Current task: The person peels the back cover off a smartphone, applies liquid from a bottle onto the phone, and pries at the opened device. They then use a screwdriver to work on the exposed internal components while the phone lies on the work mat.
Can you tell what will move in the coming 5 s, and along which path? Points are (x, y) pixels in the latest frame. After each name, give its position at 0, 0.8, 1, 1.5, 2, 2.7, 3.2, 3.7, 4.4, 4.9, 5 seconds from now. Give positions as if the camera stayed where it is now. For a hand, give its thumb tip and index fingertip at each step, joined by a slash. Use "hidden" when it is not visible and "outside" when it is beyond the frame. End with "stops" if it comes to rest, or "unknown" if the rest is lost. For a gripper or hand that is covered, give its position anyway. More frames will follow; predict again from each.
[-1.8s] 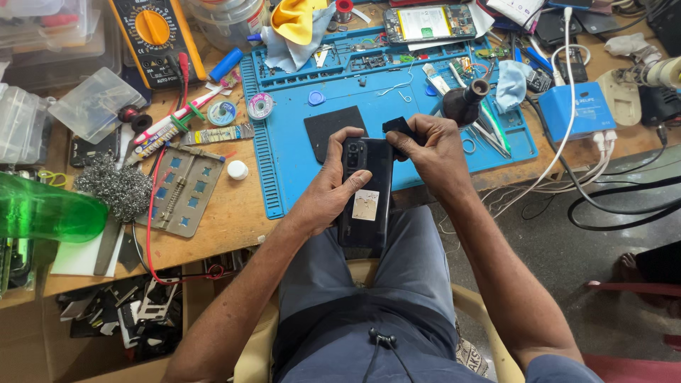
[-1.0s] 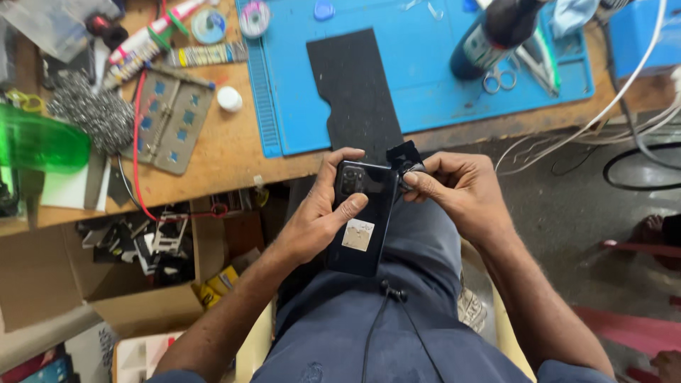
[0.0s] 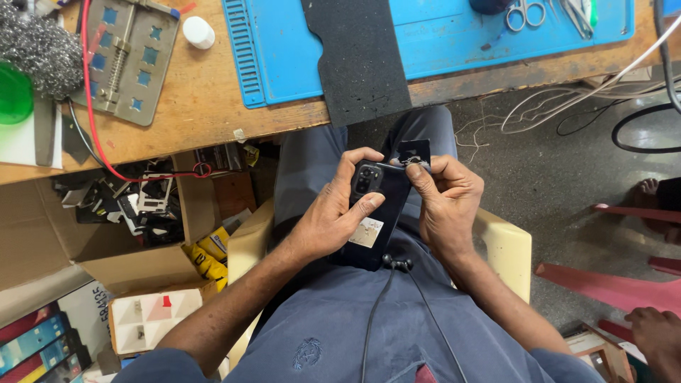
dark blue smartphone with white sticker: (372, 215) (368, 214) (371, 215) (375, 218) (368, 211) (375, 215) (378, 220) (376, 215) (366, 55) (354, 58) (352, 58)
thin black pry card: (414, 154) (404, 144) (407, 146) (407, 146) (422, 154) (413, 151) (408, 152) (399, 139) outside outside outside
left hand: (381, 196)/(375, 156) (336, 166)/(377, 156) (349, 165)/(391, 140) (356, 165)/(391, 139) (341, 161)/(377, 135) (352, 165)/(392, 139) (360, 169)/(393, 141) (348, 160)/(390, 137) outside outside/(404, 4) outside/(405, 4)
right hand: (411, 171)/(412, 169) (404, 168)/(406, 172) (405, 165)/(408, 173) (403, 163)/(403, 171) (419, 172)/(420, 177) (410, 168)/(413, 175) (404, 166)/(404, 172) (410, 165)/(407, 160) outside outside outside

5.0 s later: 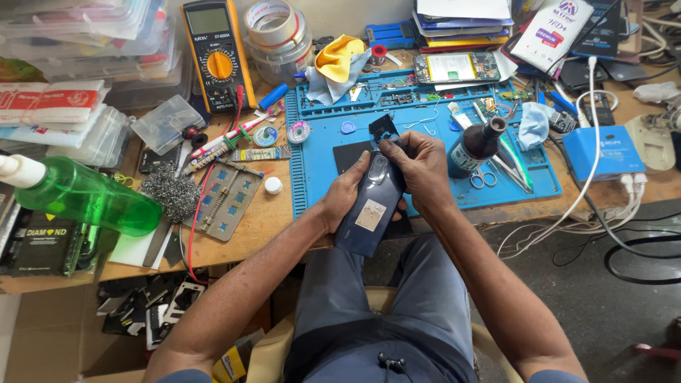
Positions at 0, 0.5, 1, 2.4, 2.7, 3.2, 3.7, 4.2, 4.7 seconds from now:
dark blue smartphone with white sticker: (371, 204) (371, 204) (370, 204) (359, 174) (357, 172) (358, 174) (359, 173) (361, 169) (373, 172)
thin black pry card: (383, 129) (383, 134) (380, 133) (417, 160) (412, 156) (403, 151) (396, 145) (430, 144) (414, 124)
left hand: (363, 151)/(400, 179) (363, 150)/(401, 176) (361, 151)/(399, 177) (349, 177)/(351, 159) (348, 174)/(349, 158) (350, 174)/(351, 158) (349, 173)/(348, 156) (349, 167)/(349, 153) (371, 181)/(375, 159)
right hand: (383, 145)/(388, 155) (384, 146)/(390, 157) (379, 145)/(386, 155) (407, 165)/(413, 170) (402, 163)/(411, 165) (399, 162)/(409, 163) (398, 155)/(404, 158) (426, 155)/(427, 164) (415, 139)/(405, 138)

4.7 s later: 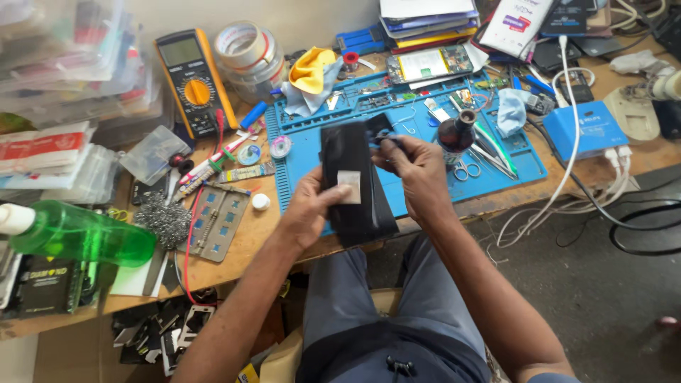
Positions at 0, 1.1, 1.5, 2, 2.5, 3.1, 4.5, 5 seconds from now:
dark blue smartphone with white sticker: (348, 179) (344, 180) (347, 187) (353, 192) (355, 185) (351, 184) stops
thin black pry card: (380, 128) (374, 115) (357, 113) (350, 125) (350, 109) (345, 116) (329, 135) (325, 130)
left hand: (347, 188)/(350, 166) (305, 160)/(355, 152) (314, 162)/(356, 163) (321, 166)/(365, 175) (328, 154)/(368, 168) (325, 152)/(364, 167) stops
right hand: (383, 142)/(374, 142) (376, 130)/(371, 135) (370, 125)/(361, 131) (359, 135)/(359, 124) (356, 120)/(357, 114) (353, 127)/(355, 119) (341, 134)/(330, 127) (338, 137)/(333, 127)

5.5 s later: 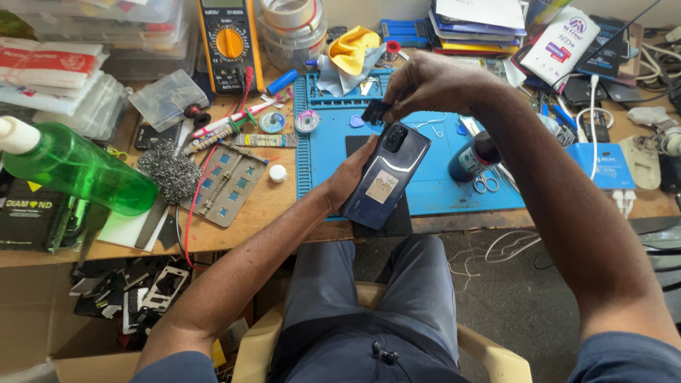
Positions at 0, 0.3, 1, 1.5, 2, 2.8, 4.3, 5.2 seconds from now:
dark blue smartphone with white sticker: (386, 176) (386, 177) (385, 177) (369, 180) (359, 177) stops
thin black pry card: (376, 112) (379, 114) (374, 110) (402, 125) (396, 127) (392, 128) (393, 126) (389, 122)
dark brown bottle: (473, 157) (473, 157) (473, 157) (483, 155) (451, 120) (432, 104) (432, 106) (463, 136)
left hand: (371, 136)/(399, 155) (370, 135)/(400, 158) (368, 133)/(405, 158) (386, 161)/(402, 190) (375, 148)/(391, 187) (373, 148)/(387, 187) (374, 148)/(388, 186) (369, 145)/(389, 176)
right hand: (390, 122)/(385, 113) (391, 124)/(384, 114) (391, 122)/(384, 96) (458, 162)/(495, 137) (434, 131)/(418, 112) (420, 125)/(395, 120) (423, 123)/(400, 119) (461, 149)/(509, 114)

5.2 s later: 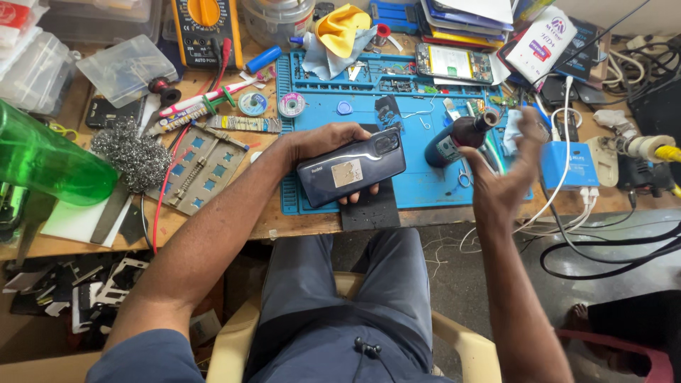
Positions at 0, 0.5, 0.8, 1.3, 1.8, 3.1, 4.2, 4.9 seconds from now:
dark blue smartphone with white sticker: (351, 168) (351, 170) (351, 173) (347, 172) (375, 145) (372, 159) (364, 161) (365, 161)
thin black pry card: (387, 112) (394, 113) (385, 124) (376, 118) (426, 115) (404, 129) (380, 127) (391, 128)
left hand: (366, 135)/(384, 169) (367, 136)/(387, 171) (369, 137)/(380, 177) (352, 113)/(375, 175) (344, 89)/(367, 125) (355, 116)/(363, 141) (343, 109)/(363, 145) (341, 114)/(360, 142)
right hand: (465, 145)/(519, 111) (402, 130)/(403, 131) (393, 137)/(398, 136) (383, 133)/(385, 134) (425, 128)/(424, 129) (400, 145)/(400, 146) (382, 141)/(380, 137) (384, 143)/(393, 151)

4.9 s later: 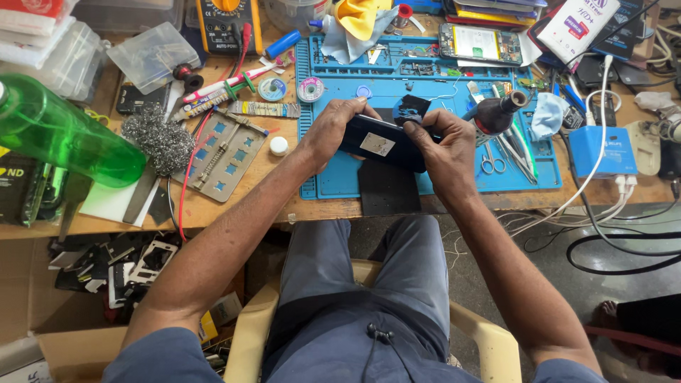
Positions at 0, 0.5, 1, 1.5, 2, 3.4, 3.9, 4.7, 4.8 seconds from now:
dark blue smartphone with white sticker: (384, 144) (383, 142) (383, 141) (382, 142) (381, 142) (380, 142) (382, 140) (380, 108) (380, 112)
thin black pry card: (411, 110) (414, 104) (400, 106) (395, 102) (396, 109) (382, 110) (388, 84) hidden hidden
left hand: (360, 96)/(379, 124) (359, 95)/(380, 124) (360, 93)/(380, 125) (359, 91)/(381, 124) (359, 88)/(381, 125) (358, 89)/(374, 122) (353, 85)/(368, 117) (345, 110)/(373, 86) (356, 119)/(362, 83)
right hand: (404, 125)/(413, 134) (409, 122)/(419, 134) (400, 119)/(402, 120) (399, 118)/(402, 118) (399, 120)/(402, 118) (388, 121)/(391, 116) (392, 106)/(394, 102) (406, 137)/(402, 116) (395, 141)/(395, 120)

